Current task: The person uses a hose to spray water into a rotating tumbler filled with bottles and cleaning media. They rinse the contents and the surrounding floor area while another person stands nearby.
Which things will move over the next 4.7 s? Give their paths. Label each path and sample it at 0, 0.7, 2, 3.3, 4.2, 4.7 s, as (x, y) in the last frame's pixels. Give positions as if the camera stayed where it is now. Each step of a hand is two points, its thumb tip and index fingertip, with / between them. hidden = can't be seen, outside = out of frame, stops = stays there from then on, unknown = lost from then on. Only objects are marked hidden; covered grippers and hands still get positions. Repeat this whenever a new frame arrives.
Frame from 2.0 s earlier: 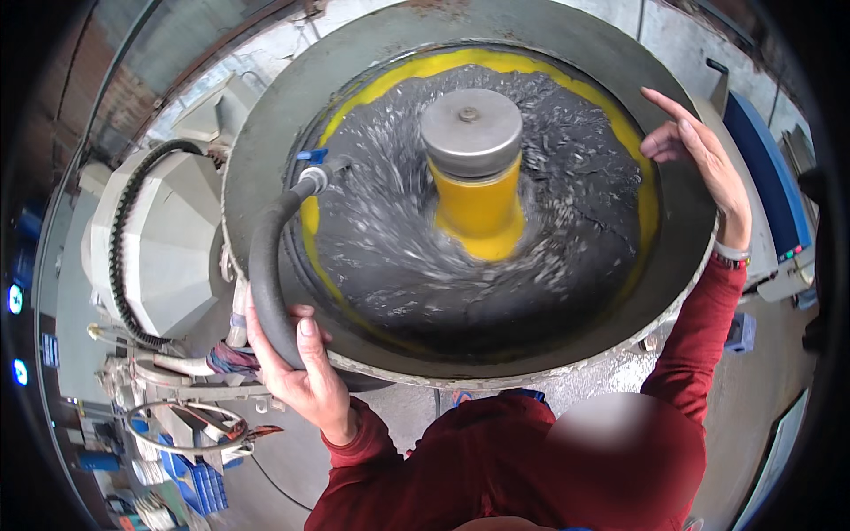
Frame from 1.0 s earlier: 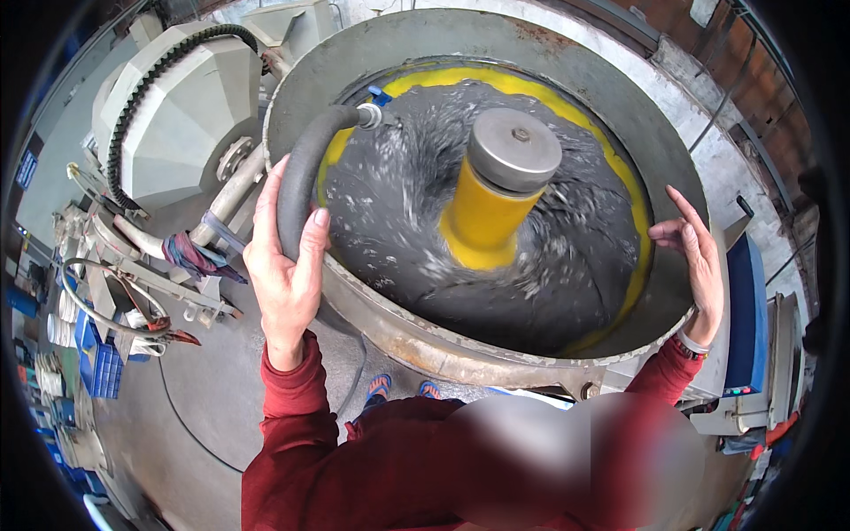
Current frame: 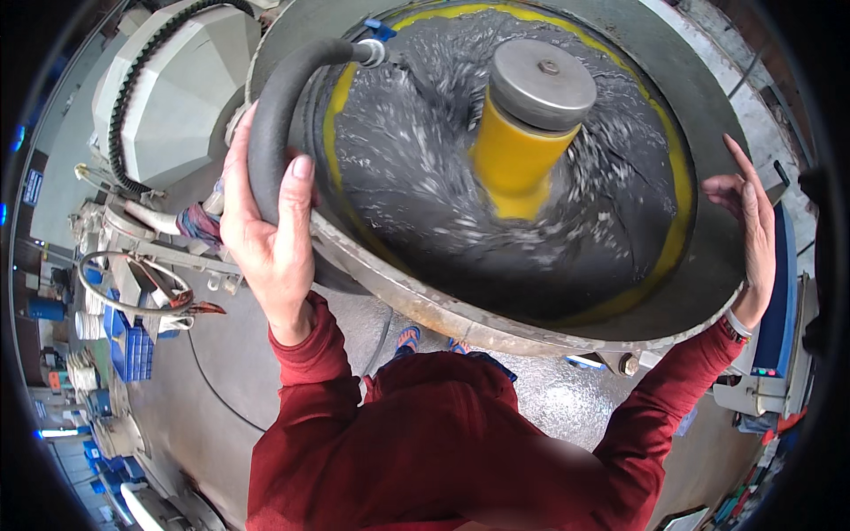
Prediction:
grey water hose with blue valve nozzle: (275, 109) (274, 108) (275, 87) (274, 101) (280, 106) (283, 91)
right hand: (748, 178)/(726, 145) (738, 183)/(723, 145) (744, 191)/(721, 146) (744, 189)/(722, 148) (742, 192)/(720, 150) (731, 190)/(712, 152)

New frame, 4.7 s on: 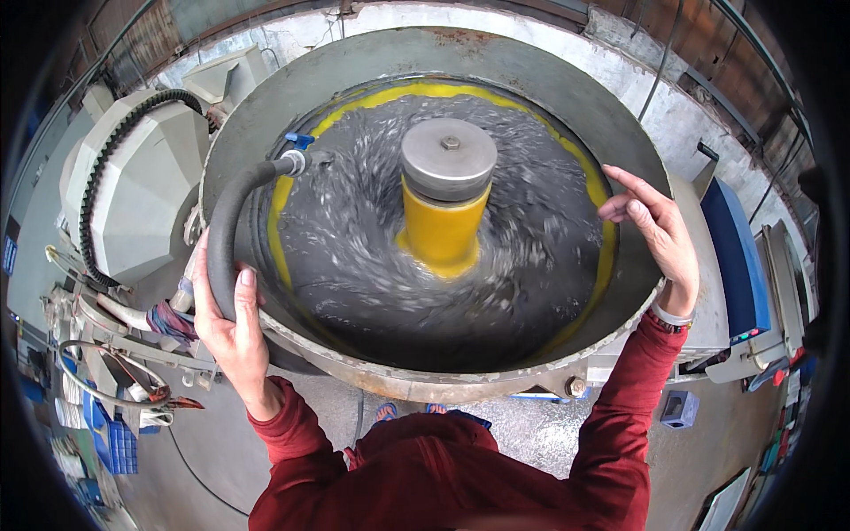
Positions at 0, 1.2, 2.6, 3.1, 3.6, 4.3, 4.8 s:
grey water hose with blue valve nozzle: (227, 212) (223, 225) (223, 217) (224, 225) (219, 213) (210, 223) (219, 206)
right hand: (629, 201)/(608, 173) (626, 205)/(611, 169) (629, 217)/(616, 175) (624, 212)/(615, 170) (622, 228)/(613, 180) (623, 207)/(604, 170) (624, 209)/(602, 175)

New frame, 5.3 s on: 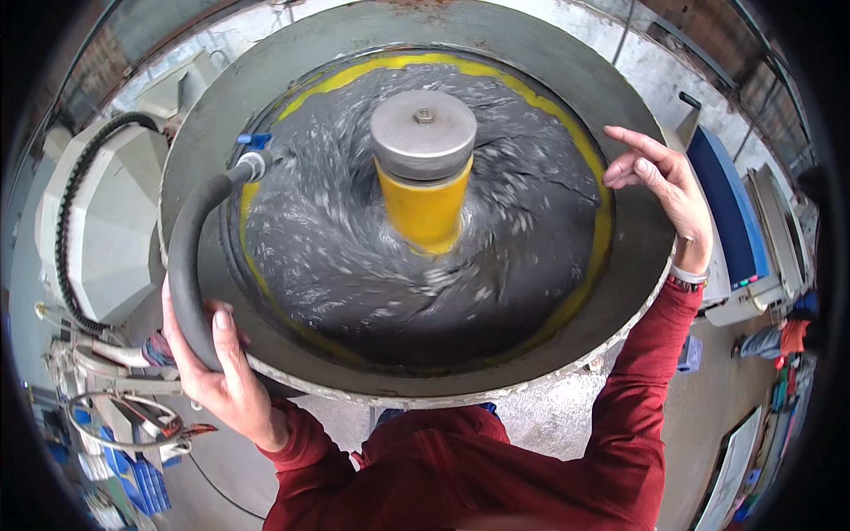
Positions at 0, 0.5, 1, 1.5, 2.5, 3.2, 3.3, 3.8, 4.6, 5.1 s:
grey water hose with blue valve nozzle: (187, 228) (195, 227) (184, 236) (186, 268) (142, 322) (101, 274) (102, 259) (104, 264) (256, 339) (242, 444)
left hand: (213, 311)/(169, 279) (217, 312)/(172, 281) (209, 309)/(167, 278) (225, 295)/(178, 263) (189, 364)/(141, 312) (104, 380)/(81, 329) (85, 371)/(73, 326) (100, 390)/(84, 317) (244, 472)/(156, 431) outside/(250, 520)
right hand: (637, 162)/(609, 134) (635, 163)/(606, 136) (624, 191)/(593, 155) (615, 197)/(596, 151) (610, 187)/(592, 150) (248, 204)/(236, 122) (226, 210)/(223, 157) (231, 179)/(238, 153) (246, 134)/(279, 118) (84, 247)/(99, 204)

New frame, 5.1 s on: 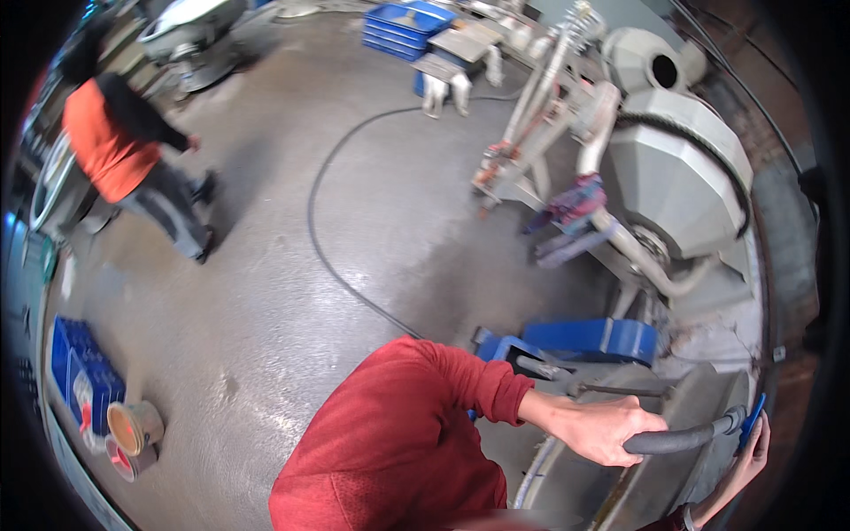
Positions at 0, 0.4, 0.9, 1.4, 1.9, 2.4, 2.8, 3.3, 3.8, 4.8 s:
grey water hose with blue valve nozzle: (671, 441) (606, 452) (392, 369) (390, 302) (269, 137) (261, 130) (269, 103) (275, 99) (276, 104) (323, 86)
blue drain valve handle: hidden hidden hidden (189, 75) (189, 75) (189, 75) (189, 75) (193, 99) (190, 103) (183, 112)
left hand: (631, 461)/(656, 441) (553, 458)/(598, 446) (296, 418)/(323, 403) (223, 162)/(240, 142) (166, 132)/(168, 130) (171, 91)/(169, 85) (181, 89)/(181, 85) (191, 105)/(195, 102) (193, 104)/(193, 103) (194, 124)/(189, 128)

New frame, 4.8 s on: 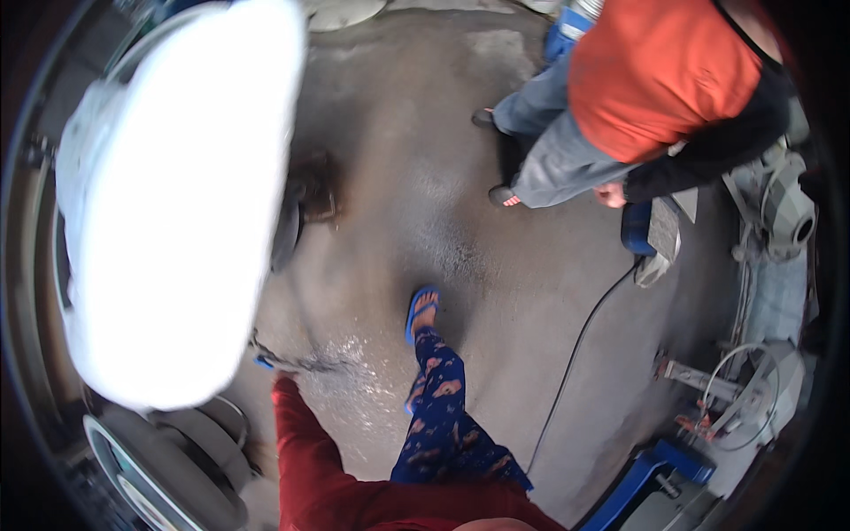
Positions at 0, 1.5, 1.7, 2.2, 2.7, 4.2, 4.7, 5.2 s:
grey water hose with blue valve nozzle: (571, 358) (455, 174) (449, 116) (272, 23) (204, 27) (107, 79) (98, 101) (94, 93)
left hand: (298, 370)/(290, 372) (528, 153)/(520, 165) (496, 103)/(486, 112) outside/(285, 8) (208, 9)/(210, 17) (112, 59)/(120, 54) (107, 77)/(114, 80) (94, 82)/(104, 75)
right hand: (559, 443)/(547, 435) (534, 157)/(509, 199) (465, 93)/(466, 104) (247, 30)/(257, 46) (241, 9)/(222, 17) (100, 82)/(112, 88) (73, 142)/(90, 134) (82, 114)/(86, 132)

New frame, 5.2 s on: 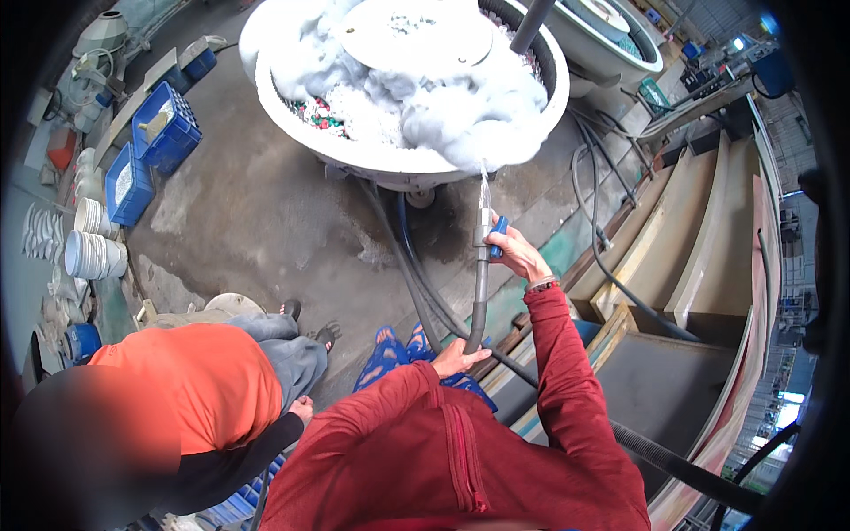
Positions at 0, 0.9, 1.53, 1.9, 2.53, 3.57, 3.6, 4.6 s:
grey water hose with blue valve nozzle: (479, 303) (517, 280) (467, 274) (482, 274) (486, 272) (427, 260) (425, 260) (436, 210)
left hand: (489, 351)/(470, 363) (527, 319)/(516, 321) (480, 315)/(468, 329) (488, 315)/(475, 322) (502, 312)/(486, 330) (456, 305)/(445, 321) (452, 302)/(442, 318) (447, 246)/(451, 265)
right hand: (489, 236)/(487, 212) (522, 207)/(525, 193) (461, 204)/(469, 183) (491, 199)/(498, 180) (480, 199)/(484, 178) (411, 184)/(419, 164) (408, 182)/(415, 161) (417, 132)/(418, 124)

